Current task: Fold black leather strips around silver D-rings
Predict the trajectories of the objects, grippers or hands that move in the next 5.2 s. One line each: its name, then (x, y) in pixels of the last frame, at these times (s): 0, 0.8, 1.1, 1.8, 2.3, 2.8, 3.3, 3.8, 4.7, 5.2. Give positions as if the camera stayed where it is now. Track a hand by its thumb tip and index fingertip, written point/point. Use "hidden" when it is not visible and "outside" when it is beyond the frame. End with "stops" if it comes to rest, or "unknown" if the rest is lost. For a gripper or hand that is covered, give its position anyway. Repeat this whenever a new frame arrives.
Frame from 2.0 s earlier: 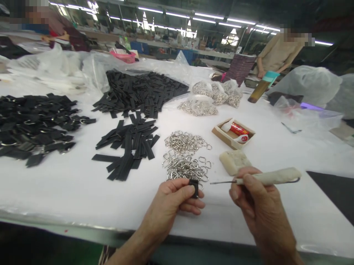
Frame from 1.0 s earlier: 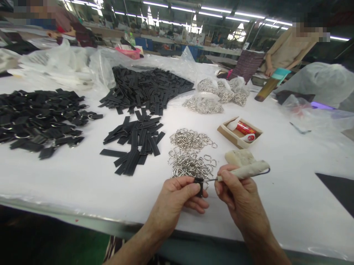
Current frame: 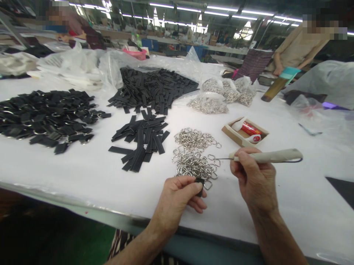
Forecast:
awl with white wrapped handle: (264, 157) (261, 175) (248, 177) (208, 206) (177, 199) (201, 184) (210, 180) (212, 177) (195, 207) (199, 212)
folded black strip with D-ring: (200, 186) (186, 187) (134, 182) hidden hidden hidden hidden hidden hidden hidden
black leather strip: hidden hidden hidden hidden hidden (151, 170) (179, 187) (179, 188) (177, 179) (175, 184)
silver D-ring: hidden hidden hidden hidden hidden hidden (188, 170) (187, 172) (177, 177) (176, 183)
left hand: (203, 183)/(205, 193) (190, 185)/(192, 193) (138, 180)/(137, 187) (140, 160)/(141, 159) (139, 164)/(145, 162) (155, 170)/(158, 173) (183, 186)/(189, 189) (183, 187)/(188, 189) (181, 180)/(183, 171) (178, 175)/(174, 182)
right hand: (239, 152)/(239, 158) (227, 165)/(231, 163) (222, 170)/(225, 166) (195, 192)/(191, 185) (177, 189)/(170, 188) (192, 175)/(190, 172) (194, 170)/(199, 169) (193, 170)/(200, 168) (190, 195)/(182, 204) (188, 197)/(181, 203)

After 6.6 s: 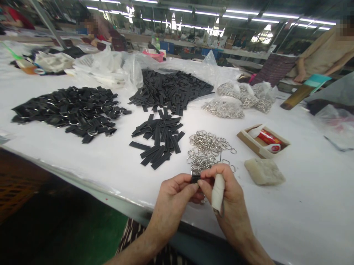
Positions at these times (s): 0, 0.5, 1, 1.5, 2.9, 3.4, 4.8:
awl with white wrapped handle: (218, 189) (217, 185) (216, 186) (215, 186) hidden (331, 186) (275, 186)
black leather strip: (195, 179) (194, 177) (193, 177) (193, 177) (203, 176) (211, 177) (213, 182)
silver D-ring: hidden hidden hidden hidden (205, 189) hidden (216, 192)
left hand: (202, 185)/(205, 187) (198, 182)/(203, 182) (199, 179)/(201, 184) (199, 179)/(202, 185) (206, 175)/(206, 180) (219, 179)/(214, 180) (217, 185)/(218, 186)

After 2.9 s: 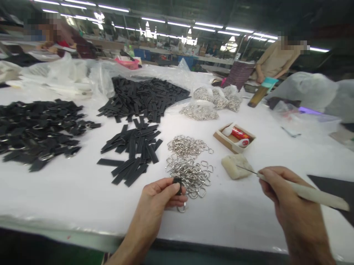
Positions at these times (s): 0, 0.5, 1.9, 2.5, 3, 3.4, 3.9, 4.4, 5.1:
awl with white wrapped handle: hidden (281, 173) (238, 183) (230, 179) (253, 168) (235, 191) (216, 204) (198, 209) (191, 206)
black leather strip: (178, 185) (186, 185) (188, 190) (190, 193) (186, 195) (184, 193) (177, 192) (172, 192) (170, 193)
silver D-ring: (181, 199) hidden (191, 200) hidden hidden hidden hidden (175, 205) (171, 204)
left hand: (180, 184)/(182, 189) (194, 185)/(190, 188) (192, 192)/(194, 193) (192, 192)/(197, 200) (190, 193)/(191, 201) (188, 192)/(188, 196) (183, 192)/(185, 195) (176, 193)/(178, 197) (171, 193)/(178, 198)

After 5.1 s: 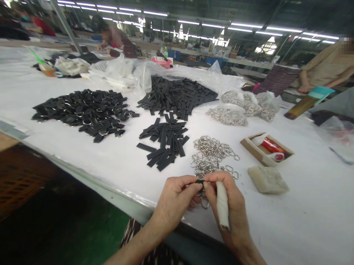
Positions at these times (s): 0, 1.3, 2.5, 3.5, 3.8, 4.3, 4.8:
awl with white wrapped handle: (222, 200) (219, 212) (214, 193) (214, 203) (206, 203) (217, 200) (216, 198)
black leather strip: hidden hidden (173, 167) (200, 192) (200, 192) (198, 186) (200, 189)
silver D-ring: hidden hidden hidden (208, 177) (206, 175) (202, 172) (205, 175)
left hand: (201, 184)/(206, 191) (156, 154)/(159, 153) (177, 168)/(180, 169) (204, 193)/(212, 197) (203, 191)/(206, 174) (202, 184)/(201, 169) (205, 188)/(204, 172)
right hand: (208, 184)/(209, 183) (210, 194)/(206, 193) (223, 186)/(212, 176) (218, 186)/(209, 181) (211, 189)/(204, 187) (213, 184)/(210, 180) (211, 183)/(210, 179)

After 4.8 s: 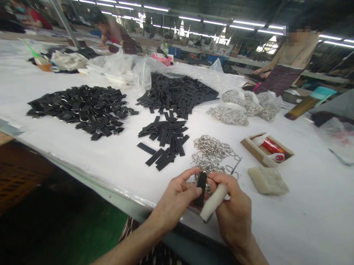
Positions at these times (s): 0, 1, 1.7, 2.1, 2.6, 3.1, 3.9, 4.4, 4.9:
awl with white wrapped handle: (216, 199) (214, 201) (208, 217) (215, 224) (218, 205) (216, 203) stops
black leather strip: (200, 189) (198, 193) (196, 184) (196, 187) (198, 180) (198, 182) (197, 184) stops
silver D-ring: (205, 175) (202, 178) (196, 181) (197, 187) hidden hidden hidden hidden hidden
left hand: (206, 189)/(204, 172) (201, 192)/(204, 172) (202, 185)/(200, 180) (201, 178)/(194, 186) (202, 184)/(205, 192) (202, 187)/(204, 193) (201, 188)/(200, 194) (201, 188)/(206, 190) (202, 188)/(202, 193)
right hand: (212, 184)/(210, 180) (207, 188)/(206, 191) (211, 196)/(203, 206) (209, 200)/(207, 212) (205, 188)/(210, 191) (204, 187)/(208, 188) (204, 186)/(210, 190) (203, 188)/(207, 191) (203, 186)/(206, 191)

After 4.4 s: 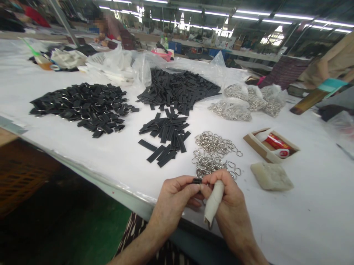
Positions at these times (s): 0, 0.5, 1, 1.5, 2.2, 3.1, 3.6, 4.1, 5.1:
awl with white wrapped handle: (215, 199) (216, 199) (214, 200) (214, 200) (262, 205) outside (345, 201) (342, 201) (290, 200)
black leather strip: (197, 181) (196, 181) (196, 182) (196, 183) (195, 186) (203, 181) (221, 184) (220, 186) (221, 188)
silver D-ring: hidden hidden hidden (198, 194) (198, 193) (215, 193) (225, 192) (223, 194) (224, 197)
left hand: (202, 184)/(208, 186) (203, 184)/(203, 189) (202, 183)/(203, 191) (203, 184)/(204, 193) (198, 182)/(203, 191) (210, 179)/(210, 188) (230, 182)/(226, 187) (227, 184)/(222, 189) (225, 188)/(225, 193)
right hand: (204, 184)/(208, 187) (204, 182)/(207, 187) (205, 182)/(208, 187) (204, 183)/(207, 189) (230, 185)/(231, 186) (303, 187)/(297, 197) (309, 175)/(305, 191) (306, 174)/(302, 190) (255, 179)/(256, 198)

